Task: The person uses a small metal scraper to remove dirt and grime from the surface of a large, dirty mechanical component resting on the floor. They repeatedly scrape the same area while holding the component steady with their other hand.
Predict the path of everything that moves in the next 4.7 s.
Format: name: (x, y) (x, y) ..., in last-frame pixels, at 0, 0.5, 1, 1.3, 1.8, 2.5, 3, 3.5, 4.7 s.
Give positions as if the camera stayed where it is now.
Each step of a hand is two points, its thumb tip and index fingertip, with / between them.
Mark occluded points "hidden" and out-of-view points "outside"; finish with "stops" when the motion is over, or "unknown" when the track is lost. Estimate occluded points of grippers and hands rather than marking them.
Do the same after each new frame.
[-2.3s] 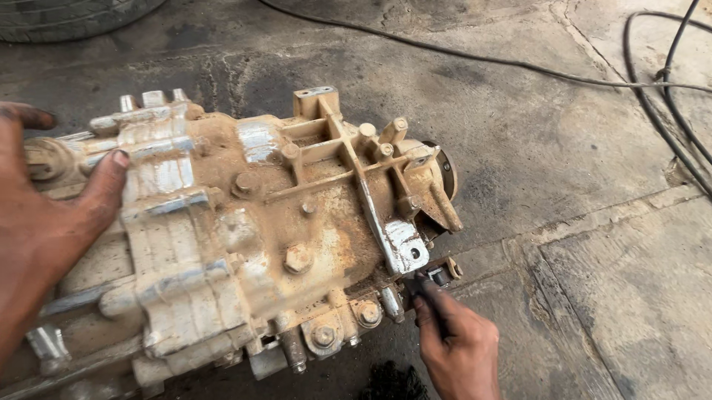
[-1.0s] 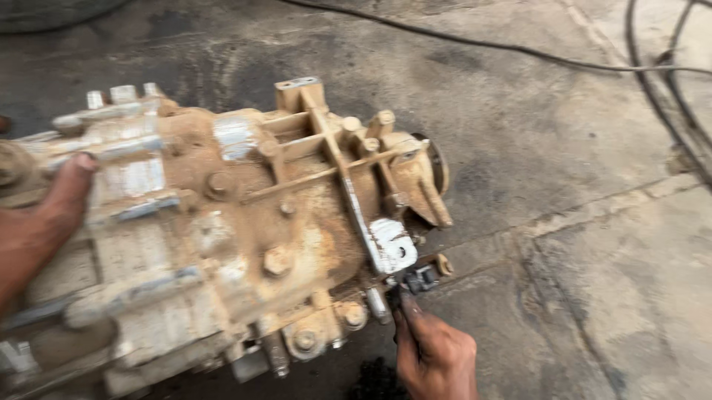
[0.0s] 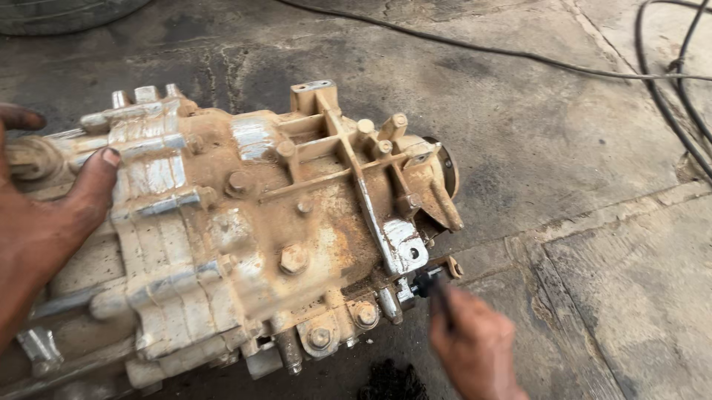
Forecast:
small metal scraper with dark handle: (439, 300) (443, 299) (414, 310) (435, 328) (419, 323) (408, 331) (418, 326) (407, 330) (409, 333)
left hand: (114, 162)/(46, 121) (122, 166)/(51, 128) (102, 177)/(113, 209) (112, 177)/(91, 171) (110, 166)/(35, 132) (104, 162)/(43, 131) (109, 158)/(34, 123) (107, 162)/(38, 131) (112, 156)/(40, 125)
right hand: (433, 299)/(430, 286) (438, 313)/(433, 301) (416, 306)/(413, 302) (422, 327)/(421, 312) (418, 327)/(424, 312) (407, 329)/(411, 317) (421, 326)/(428, 314) (406, 330)/(412, 317) (405, 330)/(412, 321)

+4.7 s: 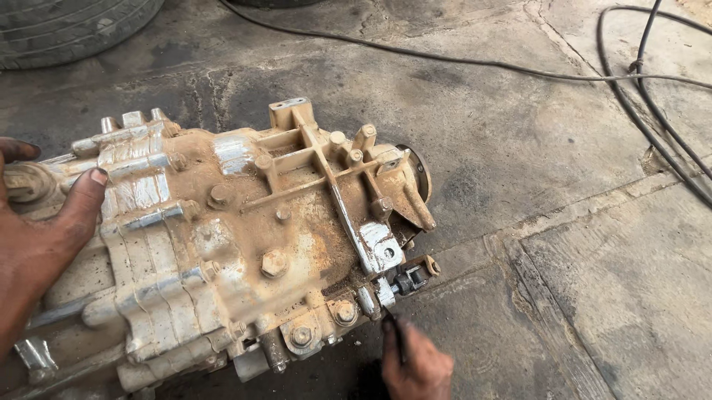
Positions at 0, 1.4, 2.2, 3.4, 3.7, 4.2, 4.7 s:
small metal scraper with dark handle: (396, 328) (415, 311) (400, 320) (418, 310) (420, 302) stops
left hand: (104, 177)/(37, 153) (100, 179)/(36, 156) (101, 177)/(40, 150) (104, 178)/(44, 151) (97, 179)/(42, 152) (94, 175)/(43, 152) (100, 180)/(71, 178)
right hand: (392, 325)/(398, 317) (405, 313)/(405, 311) (393, 314)/(394, 303) (415, 309)/(417, 312) (415, 306)/(418, 305) (411, 307)/(409, 305) (419, 308)/(422, 295)

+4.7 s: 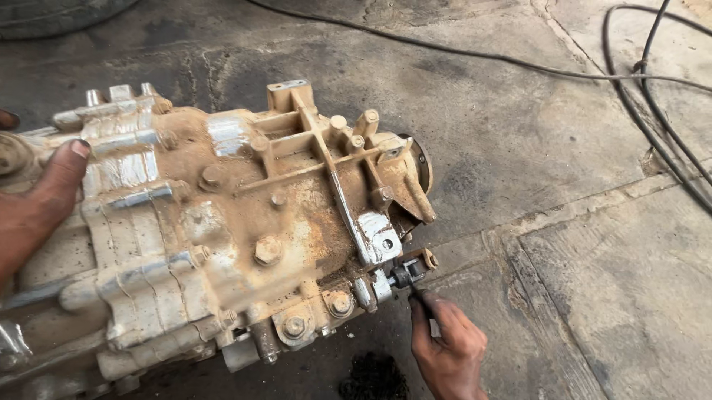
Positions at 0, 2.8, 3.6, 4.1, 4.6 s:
small metal scraper with dark handle: (421, 301) (454, 228) (414, 205) (407, 211) (420, 202)
right hand: (418, 304)/(422, 291) (450, 239)/(444, 226) (420, 210)/(412, 196) (405, 214)/(397, 204) (418, 206)/(414, 190)

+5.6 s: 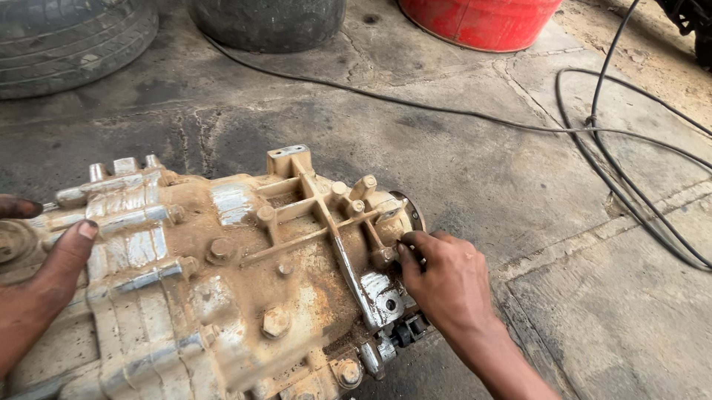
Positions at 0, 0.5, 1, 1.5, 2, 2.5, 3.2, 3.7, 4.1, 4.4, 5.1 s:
small metal scraper with dark handle: (413, 252) (406, 259) (404, 254) (409, 259) (411, 253) (398, 261) (405, 250) (404, 261) (410, 266) (411, 263) (419, 284)
left hand: (94, 236)/(59, 234) (85, 245)/(49, 239) (84, 239)/(34, 219) (95, 237)/(41, 221) (91, 245)/(61, 241) (86, 241)/(33, 224) (97, 237)/(38, 216) (84, 236)/(30, 211) (78, 249)/(16, 218) (61, 250)/(1, 221) (61, 255)/outside
right hand: (412, 253)/(411, 238) (410, 265)/(399, 254) (407, 257)/(400, 241) (405, 264)/(396, 252) (406, 255)/(403, 246) (406, 258)/(393, 242) (410, 254)/(398, 247) (407, 257)/(400, 251) (416, 266)/(405, 261) (416, 276)/(407, 268) (426, 283)/(414, 277)

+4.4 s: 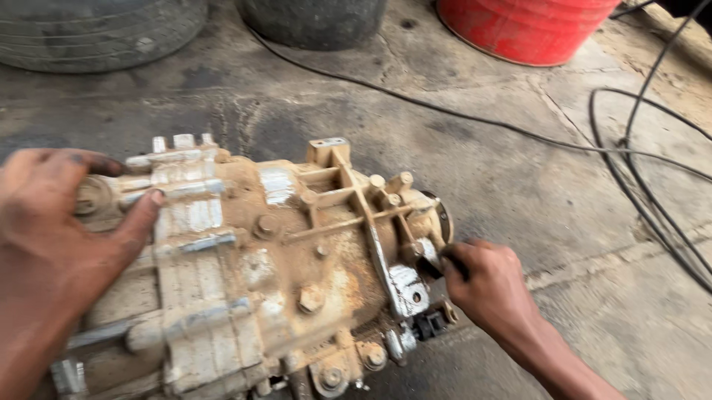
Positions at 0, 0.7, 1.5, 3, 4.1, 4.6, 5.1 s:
small metal scraper with dark handle: (448, 260) (454, 280) (440, 251) (453, 287) (444, 288) (430, 294) (448, 298)
right hand: (452, 272)/(443, 265) (462, 280)/(449, 273) (434, 252)/(426, 252) (442, 295)/(442, 284) (440, 284)/(435, 282) (431, 292)/(428, 291) (443, 303)/(435, 295)

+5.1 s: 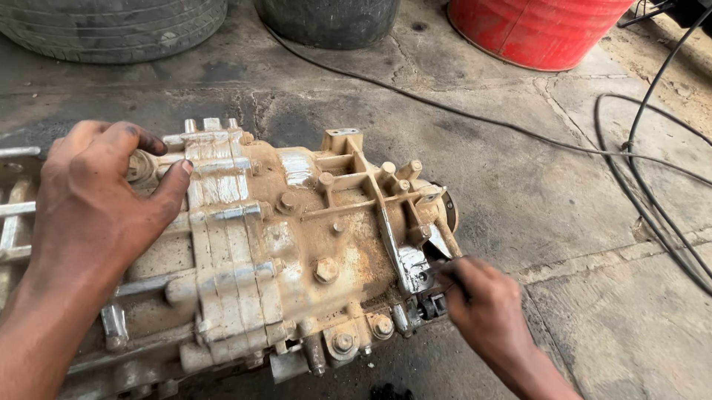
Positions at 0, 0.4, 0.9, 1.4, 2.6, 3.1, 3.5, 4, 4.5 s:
small metal scraper with dark handle: (448, 274) (452, 275) (432, 275) (426, 274) (423, 285) (429, 299) (437, 299) (441, 298) (441, 295)
right hand: (444, 278)/(437, 272) (443, 282)/(443, 264) (442, 276)/(429, 268) (441, 281)/(425, 268) (446, 292)/(427, 271) (448, 307)/(427, 294) (428, 302)/(428, 289) (432, 297)/(429, 286) (430, 296)/(432, 299)

